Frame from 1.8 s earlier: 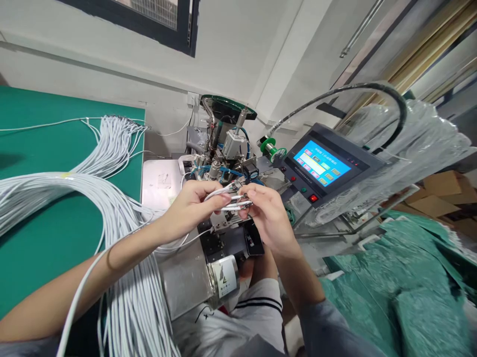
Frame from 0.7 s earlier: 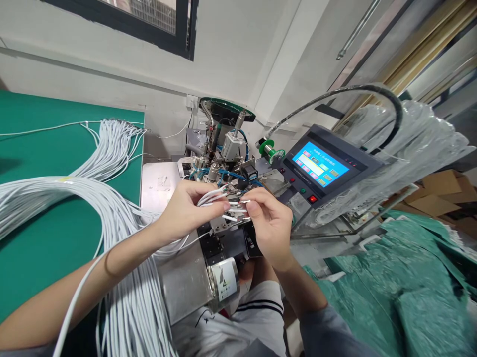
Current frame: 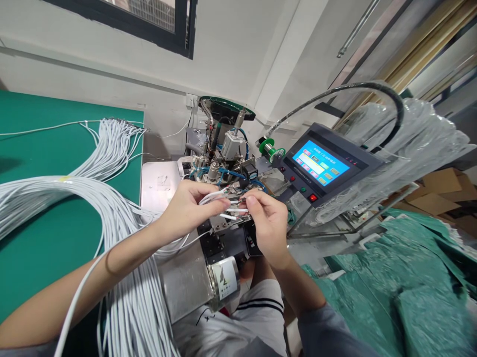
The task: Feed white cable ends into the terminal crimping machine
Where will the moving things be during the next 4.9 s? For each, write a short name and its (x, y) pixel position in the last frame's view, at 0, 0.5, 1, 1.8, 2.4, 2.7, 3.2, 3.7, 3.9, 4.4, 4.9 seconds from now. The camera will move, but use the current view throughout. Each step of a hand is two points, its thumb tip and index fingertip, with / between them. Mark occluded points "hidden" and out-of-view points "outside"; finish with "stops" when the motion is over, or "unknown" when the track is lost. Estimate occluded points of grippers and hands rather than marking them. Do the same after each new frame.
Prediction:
small bunch of white cables with metal connectors: (229, 202) (230, 204) (229, 204) (231, 203) (231, 205) (231, 204) (231, 205) (231, 206) (234, 208) (236, 211) (235, 207)
left hand: (230, 202)/(218, 214) (231, 199)/(218, 215) (234, 204)/(220, 222) (233, 199)/(220, 217) (233, 203)/(225, 216) (232, 205)/(229, 214) (232, 206)/(229, 217) (234, 202)/(221, 222) (236, 206)/(220, 225) (240, 212)/(226, 228) (235, 201)/(233, 203)
right hand: (248, 195)/(240, 204) (248, 196)/(241, 205) (246, 189)/(240, 188) (246, 190)/(243, 188) (247, 194)/(243, 193) (247, 197)/(242, 196) (247, 199)/(243, 198) (247, 199)/(243, 199) (251, 195)/(245, 187) (254, 197)/(245, 199) (253, 194)/(248, 192)

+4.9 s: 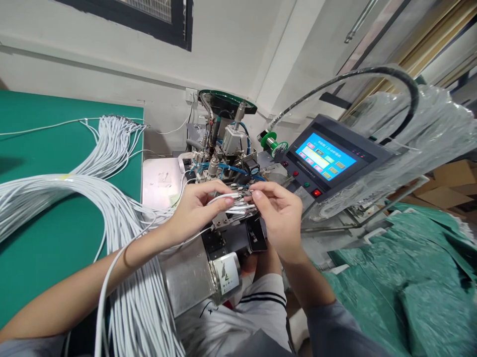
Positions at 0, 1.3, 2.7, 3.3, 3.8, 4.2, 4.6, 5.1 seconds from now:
left hand: (234, 197)/(234, 199) (236, 200)/(235, 212) (239, 206)/(218, 222) (239, 205)/(217, 220) (240, 204)/(225, 222) (237, 205)/(239, 213) (235, 207)/(239, 208) (235, 207)/(240, 206)
right hand: (253, 190)/(249, 188) (259, 192)/(253, 190) (254, 190)/(252, 186) (254, 187)/(252, 186) (255, 185)/(254, 182) (258, 194)/(256, 190) (257, 199)/(258, 199) (257, 201)/(258, 201)

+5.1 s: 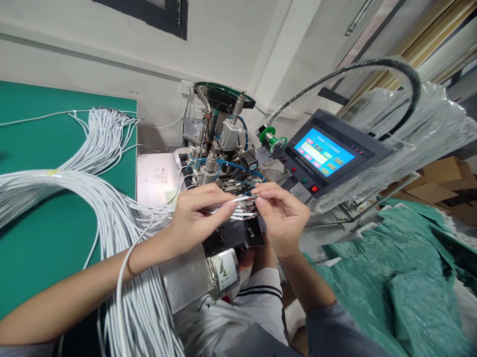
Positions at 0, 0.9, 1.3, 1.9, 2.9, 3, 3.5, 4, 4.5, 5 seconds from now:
small bunch of white cables with metal connectors: (239, 206) (242, 206) (234, 203) (234, 211) (223, 245) (223, 246) (221, 253) (222, 253) (201, 180) (193, 165)
pair of loose white cables: hidden hidden hidden hidden hidden (49, 289) outside outside (101, 172) (121, 178)
left hand: (234, 205)/(240, 203) (236, 205)/(240, 206) (240, 214)/(240, 192) (230, 203)/(237, 206) unknown
right hand: (258, 198)/(259, 198) (260, 197)/(260, 197) (254, 189)/(252, 184) (235, 222)/(255, 190) (202, 234)/(194, 253) (202, 235)/(195, 254) (195, 250)/(184, 255) (197, 246)/(187, 246) (171, 194)/(166, 191) (152, 181)/(166, 194)

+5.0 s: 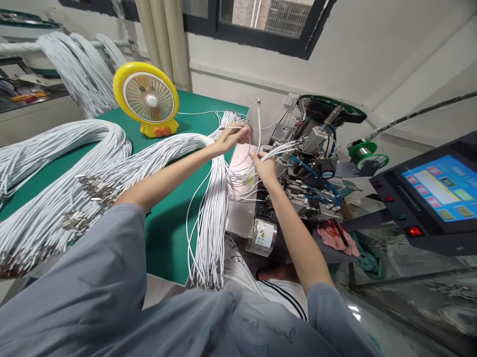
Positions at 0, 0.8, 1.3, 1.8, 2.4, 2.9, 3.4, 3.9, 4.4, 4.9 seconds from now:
small bunch of white cables with metal connectors: (277, 151) (280, 145) (283, 141) (288, 138) (296, 148) (270, 209) (273, 210) (285, 208) (287, 199) (283, 200)
pair of loose white cables: (252, 137) (237, 170) (231, 166) (218, 163) (213, 153) (188, 152) (202, 155) (225, 160) stops
left hand: (250, 129)/(249, 137) (235, 175)/(236, 170) (230, 174)/(230, 168) (222, 166)/(218, 160) (200, 129)/(186, 138) (174, 135)/(169, 136) unknown
right hand: (251, 153)/(254, 163) (253, 144)/(252, 154) (258, 137)/(251, 146) (270, 123)/(260, 137) (279, 134)/(265, 145) (253, 190)/(243, 193) (258, 196)/(256, 195) (283, 206)/(286, 203) (307, 207)/(298, 210) (297, 207)/(290, 217)

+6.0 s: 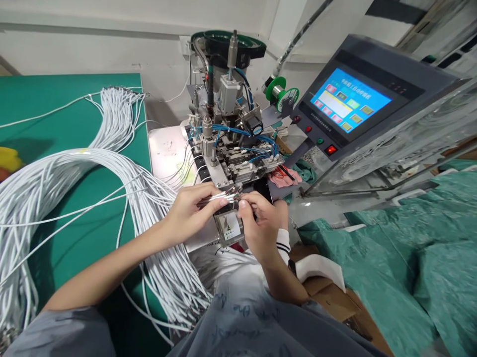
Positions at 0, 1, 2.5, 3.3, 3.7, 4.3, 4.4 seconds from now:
left hand: (226, 197)/(219, 207) (224, 198)/(216, 207) (227, 199)/(222, 206) (227, 201)/(220, 209) (227, 201)/(222, 206) (231, 203)/(227, 209) (231, 203)/(228, 209)
right hand: (241, 200)/(235, 202) (242, 200)/(233, 201) (247, 194)/(242, 192) (247, 196)/(244, 191) (247, 198)/(244, 194) (237, 199)/(247, 191) (238, 198)/(248, 192)

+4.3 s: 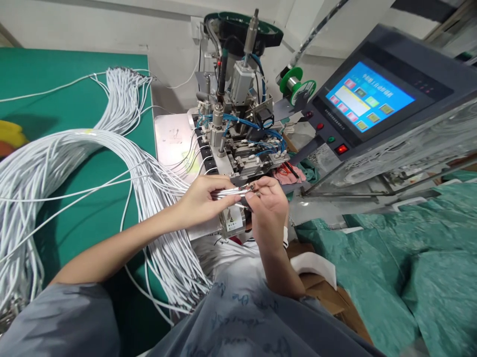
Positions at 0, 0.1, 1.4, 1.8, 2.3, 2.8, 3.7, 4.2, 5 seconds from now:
left hand: (241, 195)/(236, 201) (241, 195)/(238, 200) (237, 187)/(222, 202) (236, 186)/(218, 202) (236, 186)/(221, 204) (236, 186)/(224, 204) (238, 189)/(226, 206) (241, 194)/(229, 206) (238, 191)/(218, 206)
right hand: (248, 191)/(258, 184) (249, 190)/(259, 185) (254, 186)/(249, 199) (251, 187)/(249, 201) (251, 189)/(250, 206) (252, 189)/(249, 206) (257, 186)/(248, 195) (254, 184)/(253, 189) (251, 187)/(251, 200)

